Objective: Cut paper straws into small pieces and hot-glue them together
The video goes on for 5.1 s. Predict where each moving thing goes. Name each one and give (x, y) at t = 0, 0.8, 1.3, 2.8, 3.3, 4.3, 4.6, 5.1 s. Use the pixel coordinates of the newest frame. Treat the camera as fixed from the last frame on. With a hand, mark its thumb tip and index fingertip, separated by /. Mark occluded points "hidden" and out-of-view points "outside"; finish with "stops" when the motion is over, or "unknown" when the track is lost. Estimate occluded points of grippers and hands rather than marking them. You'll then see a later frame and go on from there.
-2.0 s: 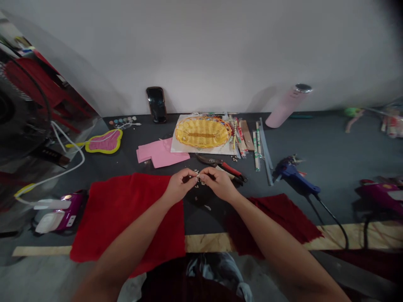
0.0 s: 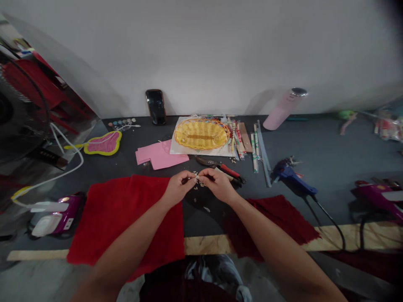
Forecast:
white-handled pruning shears: (220, 171) (220, 171) hidden (224, 156) (203, 170) stops
small paper straw piece: (197, 177) (197, 177) (193, 173) (184, 165) (182, 165) (182, 166) stops
left hand: (196, 180)/(196, 180) (196, 180)/(197, 180) (194, 175)/(194, 177) (184, 167)/(184, 169) (184, 168)/(184, 169) (187, 170)/(186, 173) (189, 173)/(190, 175) (188, 172)/(190, 174)
right hand: (200, 177)/(199, 179) (200, 177)/(198, 178) (203, 175)/(201, 177) (222, 174)/(213, 164) (217, 181)/(206, 171) (216, 181)/(206, 170) (211, 179)/(206, 162) (213, 178)/(207, 165)

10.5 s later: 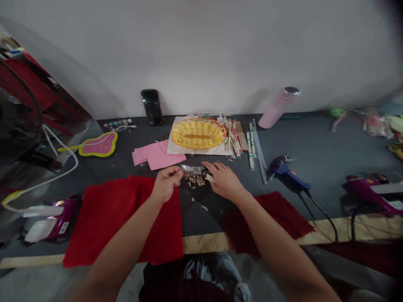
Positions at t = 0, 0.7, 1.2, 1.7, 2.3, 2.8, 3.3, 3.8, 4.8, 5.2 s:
white-handled pruning shears: (201, 172) (201, 171) (203, 172) (202, 172) (202, 172) (203, 174) (202, 174) (206, 173) (223, 169) (223, 169)
small paper straw piece: (181, 169) (181, 167) (182, 169) (182, 171) (180, 168) (182, 169) (182, 174) (175, 167) (194, 178) (197, 182)
left hand: (184, 171)/(183, 176) (185, 171)/(185, 173) (185, 172)/(185, 176) (186, 173)/(183, 178) (184, 171)/(183, 175) (184, 172)/(187, 174) (184, 175)/(183, 178) (174, 169)/(174, 172) (194, 182)/(195, 180) (196, 185)/(199, 185)
right hand: (211, 178)/(203, 163) (212, 177)/(204, 163) (211, 178)/(203, 165) (213, 178)/(203, 163) (212, 178)/(204, 166) (211, 180)/(202, 169) (211, 179)/(202, 166) (212, 176)/(204, 162) (199, 176)/(200, 188) (198, 180)/(201, 191)

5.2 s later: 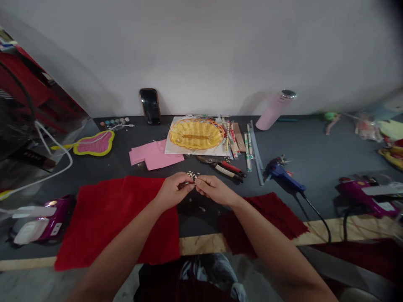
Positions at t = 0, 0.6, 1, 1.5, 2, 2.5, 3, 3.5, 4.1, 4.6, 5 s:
small paper straw piece: (195, 183) (193, 182) (193, 180) (182, 170) stops
left hand: (193, 186)/(196, 185) (193, 183)/(194, 187) (190, 181)/(191, 184) (182, 172)/(183, 174) stops
right hand: (196, 180)/(199, 191) (197, 179)/(198, 190) (197, 177)/(197, 188) (199, 179)/(195, 177) (211, 171)/(201, 171) (205, 175)/(198, 173) (203, 178)/(196, 179) (205, 176)/(197, 175) (196, 175)/(194, 173) (198, 174)/(194, 174) (190, 179)/(188, 178)

